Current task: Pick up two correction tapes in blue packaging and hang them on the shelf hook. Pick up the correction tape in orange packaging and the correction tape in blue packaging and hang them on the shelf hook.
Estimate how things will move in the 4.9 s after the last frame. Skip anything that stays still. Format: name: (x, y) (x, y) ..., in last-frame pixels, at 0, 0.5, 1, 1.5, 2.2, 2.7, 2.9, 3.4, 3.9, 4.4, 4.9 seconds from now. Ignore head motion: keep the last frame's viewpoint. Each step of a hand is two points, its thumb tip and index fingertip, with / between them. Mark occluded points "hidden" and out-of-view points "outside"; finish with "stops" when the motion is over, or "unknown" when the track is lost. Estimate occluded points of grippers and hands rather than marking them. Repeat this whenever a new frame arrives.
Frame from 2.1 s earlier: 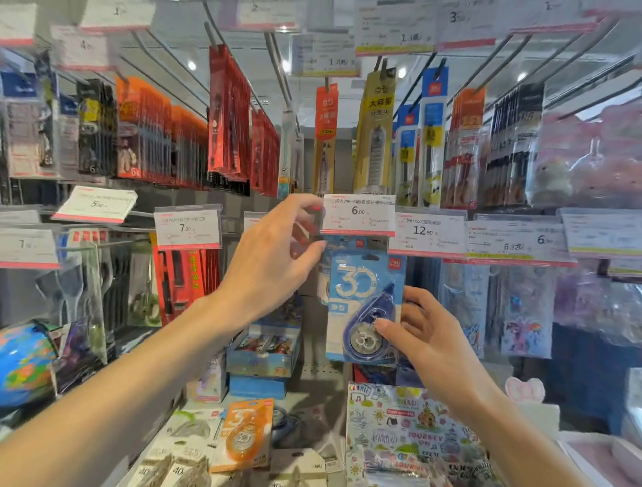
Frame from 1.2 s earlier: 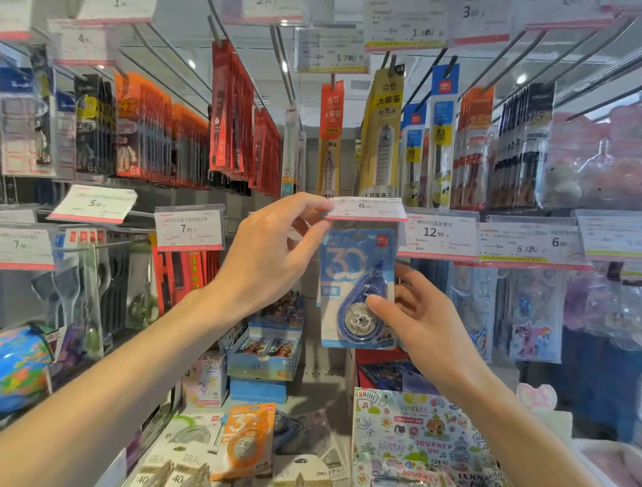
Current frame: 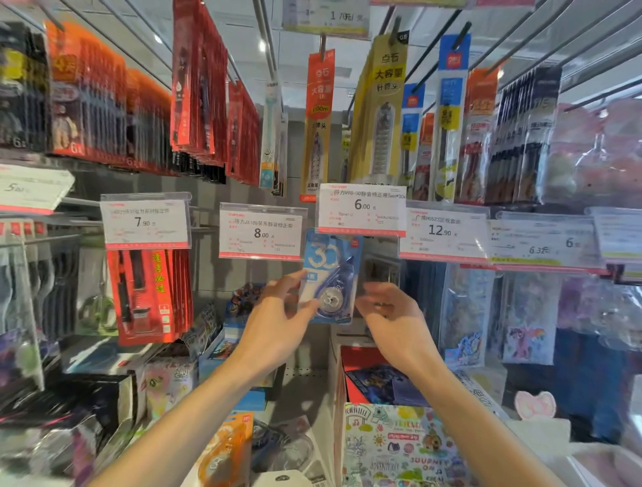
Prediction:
orange-packaged correction tape: (227, 454) (227, 454) (227, 454) (227, 454) (223, 446) (199, 406) (178, 402) (156, 405) (163, 395) (168, 410) (172, 392)
blue-packaged correction tape: (267, 442) (267, 442) (267, 442) (267, 442) (267, 442) (267, 442) (267, 442) (230, 433) (229, 401) (207, 407) (230, 403)
left hand: (316, 296)/(308, 266) (264, 348)/(264, 335) (108, 441)/(122, 417) (128, 454)/(130, 440) (209, 443)/(214, 407) (189, 417)/(184, 385) (171, 417)/(165, 383) (152, 418)/(142, 395) (157, 411)/(150, 380) (162, 425)/(159, 395) (162, 418)/(164, 383)
right hand: (359, 296)/(361, 286) (385, 367)/(378, 360) (269, 438)/(263, 430) (235, 457)/(228, 455) (237, 463)/(236, 455) (217, 428)/(216, 414) (225, 427)/(224, 418) (233, 439)/(254, 419) (227, 403)/(255, 386) (192, 421)/(237, 398) (201, 437)/(253, 398)

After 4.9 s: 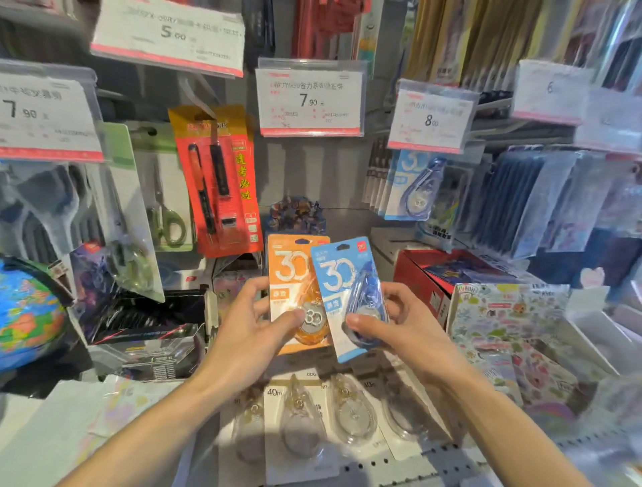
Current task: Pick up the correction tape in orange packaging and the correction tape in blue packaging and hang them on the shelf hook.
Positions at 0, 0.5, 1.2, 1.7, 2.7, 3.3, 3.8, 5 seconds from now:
orange-packaged correction tape: (298, 293) (413, 249) (485, 191) (510, 144) (470, 159) (441, 181) (469, 209) (513, 189)
blue-packaged correction tape: (350, 298) (482, 263) (554, 229) (530, 207) (467, 188) (432, 185) hidden hidden
6.00 price tag: (552, 92) (552, 92) (552, 92) (556, 79) (524, 98) (524, 98) (524, 98) (535, 86)
left hand: (301, 315)/(288, 286) (412, 275)/(398, 242) (482, 213)/(482, 153) (516, 174)/(498, 105) (472, 182)/(461, 130) (437, 208)/(417, 167) (464, 226)/(447, 196) (539, 91)/(533, 77)
right hand: (347, 325)/(366, 294) (497, 291)/(487, 254) (584, 250)/(556, 220) (545, 225)/(548, 195) (482, 196)/(492, 159) (456, 202)/(456, 184) (504, 221)/(494, 200) (537, 196)/(541, 163)

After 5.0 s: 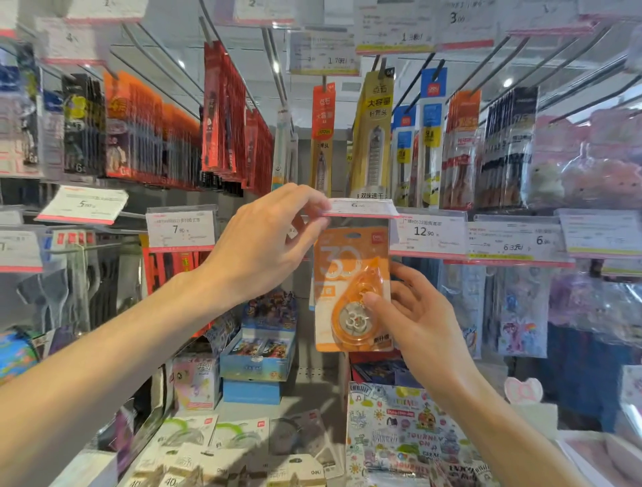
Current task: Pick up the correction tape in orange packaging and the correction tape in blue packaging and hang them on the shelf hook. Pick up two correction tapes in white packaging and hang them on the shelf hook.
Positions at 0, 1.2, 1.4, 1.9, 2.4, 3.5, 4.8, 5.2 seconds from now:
orange-packaged correction tape: (353, 289) (338, 281) (338, 282) (343, 286) stops
white-packaged correction tape: (181, 472) (181, 472) (181, 472) (181, 472) (181, 472) (181, 472) (158, 481) (147, 468)
white-packaged correction tape: outside outside outside outside outside outside outside (222, 472)
left hand: (323, 217)/(326, 207) (323, 273)/(297, 256) (324, 267)/(310, 254) (324, 270)/(313, 252) (308, 293)/(304, 277) (125, 441)/(131, 430) (175, 478)/(169, 444) (165, 455)/(158, 420)
right hand: (370, 296)/(377, 267) (347, 266)/(372, 253) (350, 255)/(356, 245) (359, 266)/(357, 258) (381, 294)/(381, 283) (265, 462)/(260, 461) outside outside/(237, 469)

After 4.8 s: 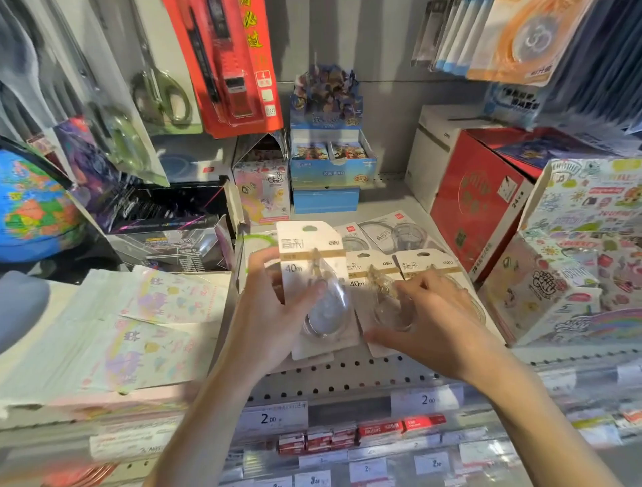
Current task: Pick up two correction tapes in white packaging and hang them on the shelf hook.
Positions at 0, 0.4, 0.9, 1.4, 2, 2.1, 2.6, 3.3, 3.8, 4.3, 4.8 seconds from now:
white-packaged correction tape: (318, 289) (300, 280) (283, 274) (291, 250) (471, 69) (529, 43) outside outside outside (502, 22) (565, 59)
white-packaged correction tape: (383, 299) (383, 273) (331, 268) (352, 247) (624, 73) outside outside outside outside outside outside
left hand: (326, 284)/(295, 256) (308, 265)/(269, 234) (312, 279)/(290, 242) (314, 263)/(292, 224) (422, 101)/(407, 37) (453, 82)/(444, 7) (535, 12)/outside outside outside (458, 55)/(410, 4) (523, 48)/(543, 1)
right hand: (366, 333)/(404, 326) (375, 304)/(389, 268) (344, 289)/(347, 249) (372, 277)/(371, 240) (525, 138)/(533, 99) (561, 121)/(572, 82) (638, 41)/outside (561, 1)/outside (508, 18)/outside (499, 43)/(488, 13) (536, 85)/(543, 29)

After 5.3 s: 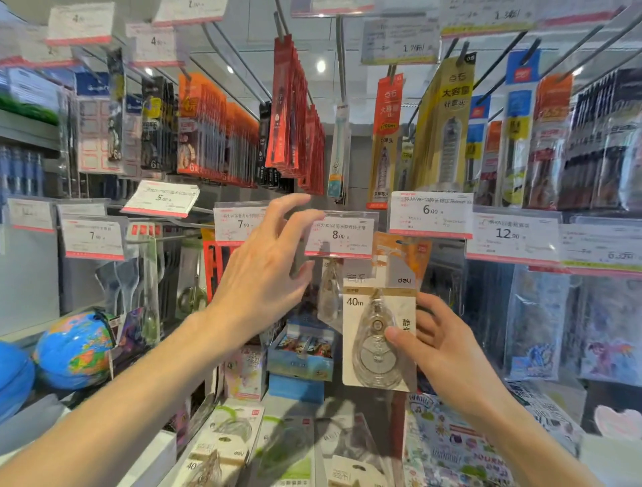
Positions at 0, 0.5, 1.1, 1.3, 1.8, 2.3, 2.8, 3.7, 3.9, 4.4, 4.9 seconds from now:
white-packaged correction tape: (379, 326) (371, 319) (346, 287) (339, 288) (337, 296) (338, 289) (345, 281) stops
white-packaged correction tape: (211, 464) (211, 464) (211, 464) (211, 464) (211, 464) (211, 464) (211, 464) (211, 464) (211, 464) (173, 483) outside
8.00 price tag: (341, 235) (343, 235) (340, 215) (341, 217) (338, 234) stops
left hand: (309, 265)/(318, 216) (307, 259)/(324, 215) (306, 222)/(315, 204) (303, 224)/(312, 205) (315, 294)/(308, 262) (332, 273)/(321, 248) (291, 305)/(290, 296) (150, 436)/(151, 428) (155, 444)/(159, 436) (194, 479)/(209, 454) (196, 486)/(221, 441)
right hand: (389, 329)/(398, 297) (381, 326)/(388, 295) (350, 289)/(368, 263) (343, 291)/(364, 254) (347, 294)/(358, 252) (344, 297)/(359, 255) (368, 309)/(370, 301) outside outside (242, 480)/(245, 471) outside/(222, 484)

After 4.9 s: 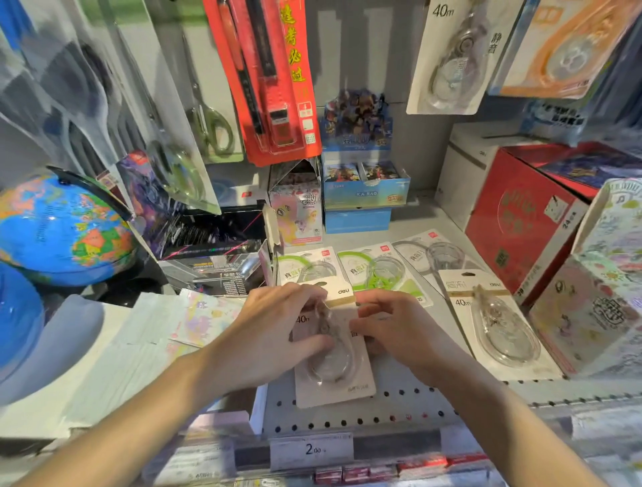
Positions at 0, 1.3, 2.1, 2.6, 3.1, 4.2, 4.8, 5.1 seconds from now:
white-packaged correction tape: (331, 346) (392, 292) (323, 260) (318, 206) (516, 109) outside outside (497, 54)
white-packaged correction tape: (499, 324) (482, 314) (374, 276) (409, 212) outside outside (538, 45) (507, 51)
left hand: (334, 334)/(330, 288) (400, 295)/(384, 266) (338, 268)/(320, 234) (325, 231)/(306, 183) (536, 126)/(506, 46) outside (556, 9)/outside (501, 88)/(474, 7)
right hand: (352, 324)/(350, 323) (475, 333)/(496, 292) (385, 294)/(404, 246) (416, 246)/(434, 211) outside (631, 21)/outside (549, 43)/outside (533, 61)/(538, 22)

